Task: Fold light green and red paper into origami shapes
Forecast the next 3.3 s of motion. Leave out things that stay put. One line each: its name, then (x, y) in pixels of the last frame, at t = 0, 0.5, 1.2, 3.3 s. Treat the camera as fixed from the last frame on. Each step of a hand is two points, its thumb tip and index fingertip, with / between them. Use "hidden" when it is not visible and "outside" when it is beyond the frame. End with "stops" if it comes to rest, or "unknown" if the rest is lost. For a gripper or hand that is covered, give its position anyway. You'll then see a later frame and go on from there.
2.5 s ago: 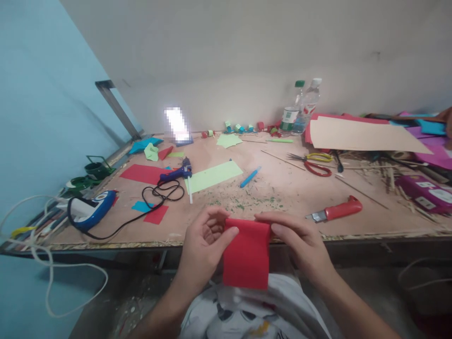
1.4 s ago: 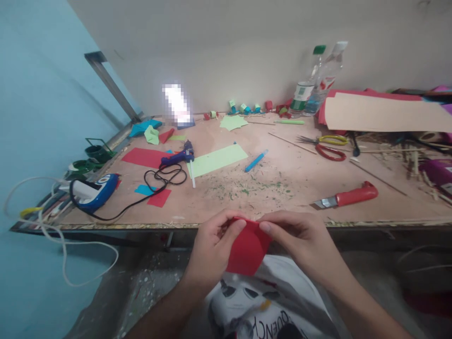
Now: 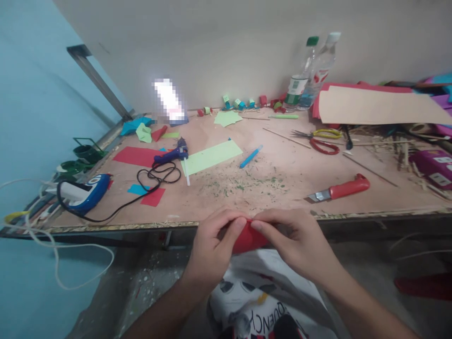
red origami paper: (249, 238) (253, 245) (257, 238) (237, 193)
red utility knife: (340, 190) (340, 190) (340, 190) (334, 182)
left hand: (240, 217)/(250, 224) (246, 224)/(250, 235) (240, 228)/(236, 251) (239, 180)/(244, 176)
right hand: (253, 223)/(244, 230) (265, 213)/(258, 222) (264, 207)/(259, 220) (326, 188)/(319, 180)

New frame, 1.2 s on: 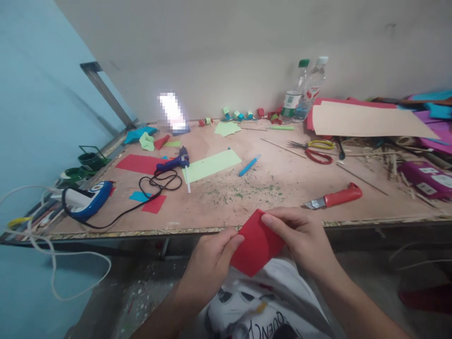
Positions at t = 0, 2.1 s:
red origami paper: (256, 244) (237, 201)
red utility knife: (335, 199) (326, 191)
left hand: (239, 234)/(236, 258) (238, 188)/(243, 185)
right hand: (262, 214)/(257, 227) (319, 196)/(314, 189)

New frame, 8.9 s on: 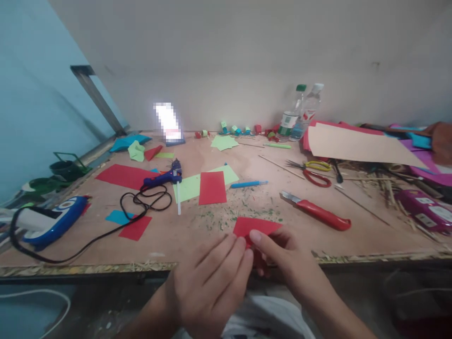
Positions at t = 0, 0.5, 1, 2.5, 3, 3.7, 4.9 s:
red origami paper: (254, 229) (253, 243) (258, 243) (254, 222) (252, 218) (248, 213) (256, 234)
left hand: (239, 280)/(250, 258) (241, 237)/(243, 250) (242, 239)/(245, 248) (238, 209)/(240, 224) (246, 218)/(232, 244) (239, 212)/(238, 236) (252, 232)/(247, 250)
right hand: (249, 229)/(256, 263) (245, 243)/(258, 280) (245, 244)/(258, 278) (239, 241)/(242, 262) (246, 241)/(248, 259) (242, 244)/(245, 252) (252, 233)/(253, 246)

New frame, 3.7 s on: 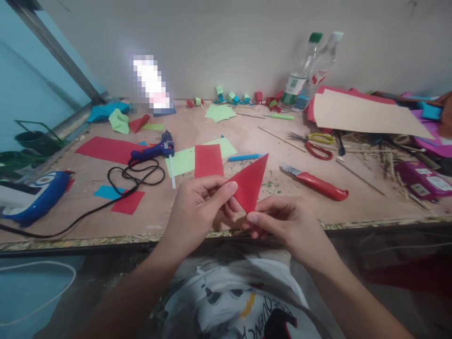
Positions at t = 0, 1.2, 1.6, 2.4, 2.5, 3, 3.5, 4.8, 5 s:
red origami paper: (249, 184) (258, 205) (257, 204) (259, 211) (257, 210) (246, 214) (240, 210) (292, 182) (299, 184)
left hand: (240, 183)/(239, 207) (253, 203)/(247, 221) (252, 204)/(251, 217) (252, 207)/(250, 224) (250, 204)/(244, 226) (251, 184)/(241, 207) (250, 186)/(243, 204) (288, 187)/(277, 192) (278, 184)/(262, 184)
right hand: (243, 214)/(246, 222) (253, 204)/(254, 217) (253, 204)/(257, 217) (253, 209)/(256, 224) (250, 212)/(254, 222) (249, 215)/(247, 236) (247, 212)/(243, 230) (288, 181)/(278, 184) (296, 174)/(291, 187)

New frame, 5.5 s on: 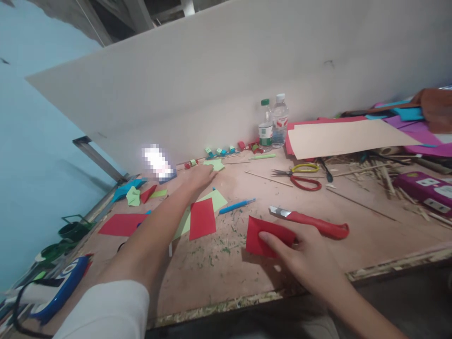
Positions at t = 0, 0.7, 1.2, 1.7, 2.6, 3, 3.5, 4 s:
red origami paper: (267, 237) (253, 235) (239, 250) (236, 249) (236, 258) (233, 249) (228, 254) (166, 261)
light green square paper: (215, 165) (231, 241) (241, 256) (248, 278) (247, 288) (249, 270) (244, 271) (241, 247)
left hand: (220, 170)/(217, 166) (221, 243)/(223, 238) (226, 254)/(229, 248) (223, 249)/(224, 263) (221, 246)/(228, 256) (218, 247)/(226, 255) (213, 247)/(216, 248) (161, 259)/(155, 239)
right hand: (262, 229)/(263, 240) (241, 236)/(244, 231) (229, 256)/(237, 224) (235, 256)/(235, 248) (234, 253)/(234, 250) (234, 263)/(239, 261) (229, 280)/(238, 272) (234, 262)/(239, 255)

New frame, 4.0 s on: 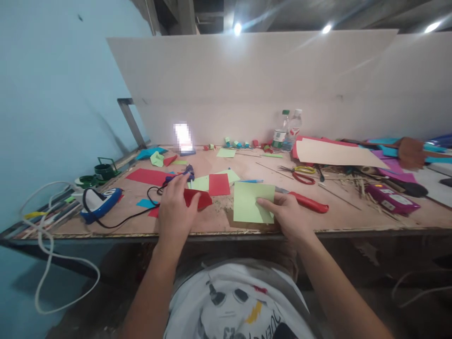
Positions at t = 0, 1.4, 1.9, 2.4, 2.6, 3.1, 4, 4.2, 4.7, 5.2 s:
red origami paper: (197, 199) hidden hidden (193, 215) stops
light green square paper: (253, 202) hidden hidden (244, 195) (245, 199) stops

